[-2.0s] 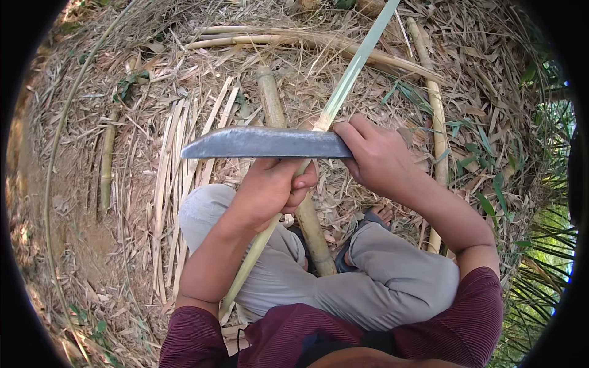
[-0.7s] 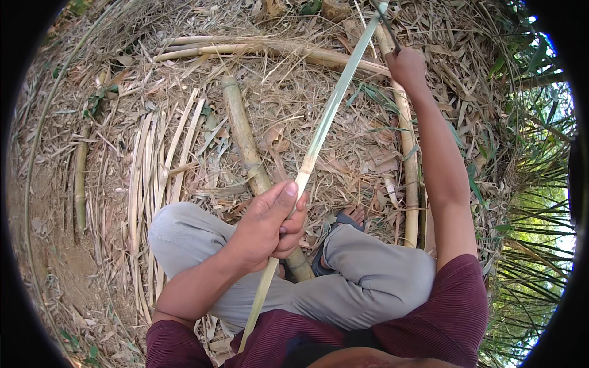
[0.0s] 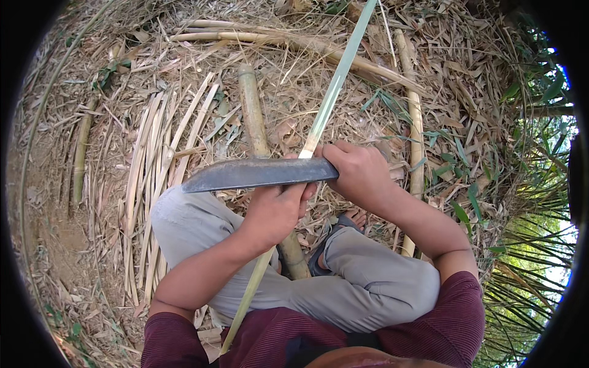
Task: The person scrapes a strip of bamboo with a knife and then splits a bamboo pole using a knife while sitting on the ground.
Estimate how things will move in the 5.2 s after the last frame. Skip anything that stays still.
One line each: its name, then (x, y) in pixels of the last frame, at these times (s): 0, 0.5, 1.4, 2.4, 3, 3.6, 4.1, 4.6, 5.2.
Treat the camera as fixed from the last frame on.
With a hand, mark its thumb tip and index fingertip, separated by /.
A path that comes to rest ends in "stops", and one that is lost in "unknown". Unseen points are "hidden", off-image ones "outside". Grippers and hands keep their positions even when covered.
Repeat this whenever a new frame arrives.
large steel knife: (283, 171) (316, 145) (336, 102) (320, 116) (279, 153) (330, 98) (285, 156) (298, 159) (283, 181)
thin pale green bamboo strip: (302, 164) (293, 150) (321, 162) (304, 159) (301, 158) (308, 156) (310, 160) (317, 165) (309, 176)
left hand: (305, 167)/(311, 181) (298, 149)/(303, 168) (321, 160)/(327, 176) (310, 158)/(316, 174) (300, 157)/(311, 172) (313, 156)/(326, 164) (318, 160)/(312, 182) (327, 176)/(321, 188) (316, 177)/(322, 196)
right hand: (327, 166)/(331, 161) (354, 136)/(357, 137) (362, 133)/(371, 134) (356, 140)/(365, 141) (326, 146)/(330, 144) (349, 133)/(358, 135) (331, 156)/(335, 153) (350, 151)/(352, 151) (331, 179)/(336, 178)

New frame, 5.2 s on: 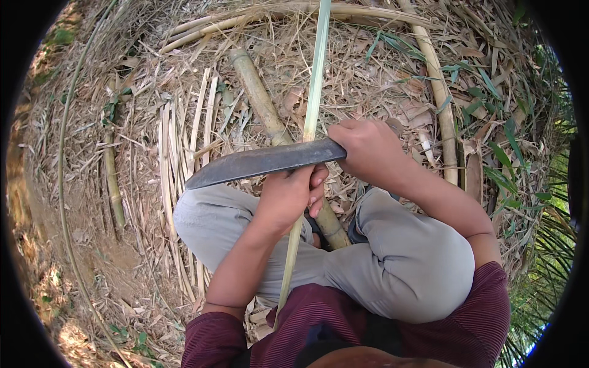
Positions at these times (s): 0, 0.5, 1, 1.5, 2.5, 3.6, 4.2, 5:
large steel knife: (287, 157) (302, 147) (419, 51) (285, 156) (301, 130) (323, 113) (399, 54) (284, 175)
thin pale green bamboo strip: (307, 147) (314, 146) (315, 147) (307, 150) (313, 145) (317, 160) (287, 158) (292, 162)
left hand: (315, 146)/(326, 165) (322, 149)/(322, 150) (319, 144)/(333, 159) (303, 146)/(311, 165) (306, 146)/(319, 166) (302, 191)/(312, 218) (274, 202)/(294, 218) (294, 167)/(298, 185)
right hand: (338, 143)/(344, 141) (344, 127)/(351, 126) (408, 90)/(416, 98) (333, 139)/(336, 134) (348, 109)/(351, 106) (371, 92)/(371, 92) (392, 81)/(400, 91) (320, 138)/(321, 137)

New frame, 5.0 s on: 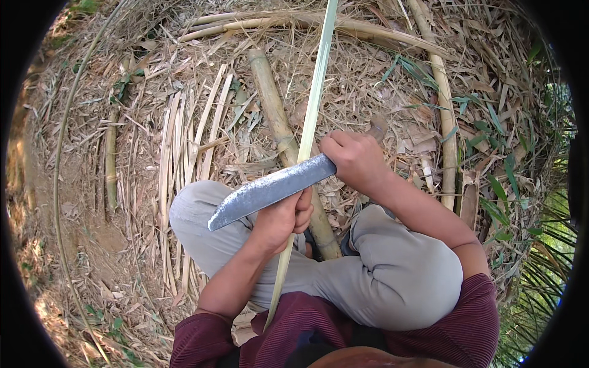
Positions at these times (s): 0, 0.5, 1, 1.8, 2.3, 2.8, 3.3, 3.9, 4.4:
large steel knife: (289, 181) (390, 61) (297, 188) (369, 86) (346, 86) (341, 116) (301, 175) (284, 201) (305, 139)
thin pale green bamboo strip: (301, 170) (331, 181) (309, 174) (323, 177) (321, 182) (317, 186) (314, 175) (310, 180) (314, 181)
left hand: (302, 175)/(304, 193) (322, 195)/(325, 216) (305, 184)/(310, 202) (316, 187)/(322, 208) (315, 197)/(319, 219) (315, 202)/(317, 223) (305, 187)/(319, 202) (315, 209)/(317, 205) (320, 191)/(326, 202)
right hand: (329, 151)/(331, 150) (403, 91)/(404, 95) (338, 164)/(342, 162) (382, 115)/(390, 116) (363, 119)/(369, 122) (362, 128)/(366, 131) (342, 169)/(346, 161) (327, 187)/(330, 178) (343, 135)/(349, 137)

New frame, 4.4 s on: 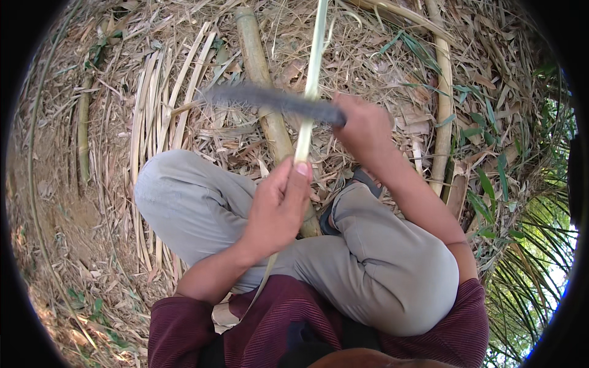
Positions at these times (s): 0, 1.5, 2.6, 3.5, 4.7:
large steel knife: (294, 104) (364, 58) (389, 36) (297, 52) (280, 154)
thin pale green bamboo strip: (302, 155) (311, 154) (305, 145) (303, 134) (304, 147)
left hand: (309, 168)/(315, 180) (309, 167)/(321, 170) (294, 174)/(305, 183) (301, 132)/(305, 159) (305, 158)/(304, 181)
right hand: (338, 105)/(345, 108) (372, 97)/(380, 102) (347, 63)/(348, 74) (337, 85)/(350, 93) (301, 170)/(332, 134)

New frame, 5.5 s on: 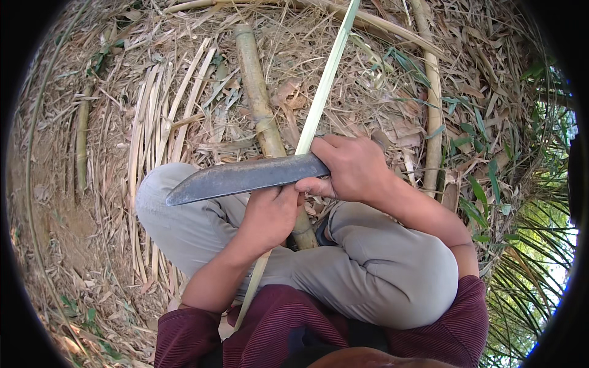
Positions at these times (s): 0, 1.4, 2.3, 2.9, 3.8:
large steel knife: (271, 172) (295, 116) (326, 67) (433, 24) (299, 99)
thin pale green bamboo strip: (298, 164) (289, 165) (309, 160) (305, 150) (290, 148)
left hand: (296, 178)/(302, 189) (304, 126)/(312, 136) (305, 177)/(311, 197) (299, 170)/(303, 187) (309, 135)/(310, 147)
right hand: (296, 190)/(327, 157) (313, 137)/(340, 134) (364, 64)/(381, 81) (428, 34)/(420, 61) (330, 95)/(355, 96)

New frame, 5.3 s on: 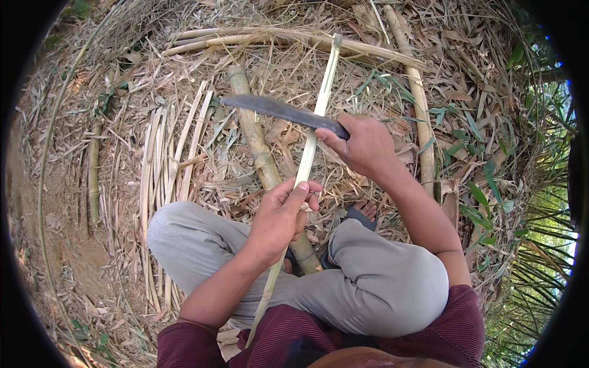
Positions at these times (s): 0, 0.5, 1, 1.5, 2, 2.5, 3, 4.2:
large steel knife: (302, 117) (324, 80) (280, 136) (300, 74) (278, 140) (333, 67) (369, 32) (281, 152)
thin pale green bamboo strip: (296, 198) (284, 191) (283, 182) (291, 187) (287, 189) (296, 201) (312, 190) (288, 184)
left hand: (304, 182)/(318, 185) (284, 139)/(297, 150) (300, 138)/(311, 159) (309, 150)/(318, 176) (301, 164)/(304, 185) (310, 173)/(309, 194) (315, 175)/(315, 198) (289, 158)/(298, 182)
right hand: (320, 128)/(345, 134) (302, 131)/(311, 142) (301, 146)/(332, 140) (322, 100)/(341, 118) (301, 148)/(328, 139) (340, 90)/(359, 104) (369, 54)/(380, 80) (305, 156)/(335, 136)

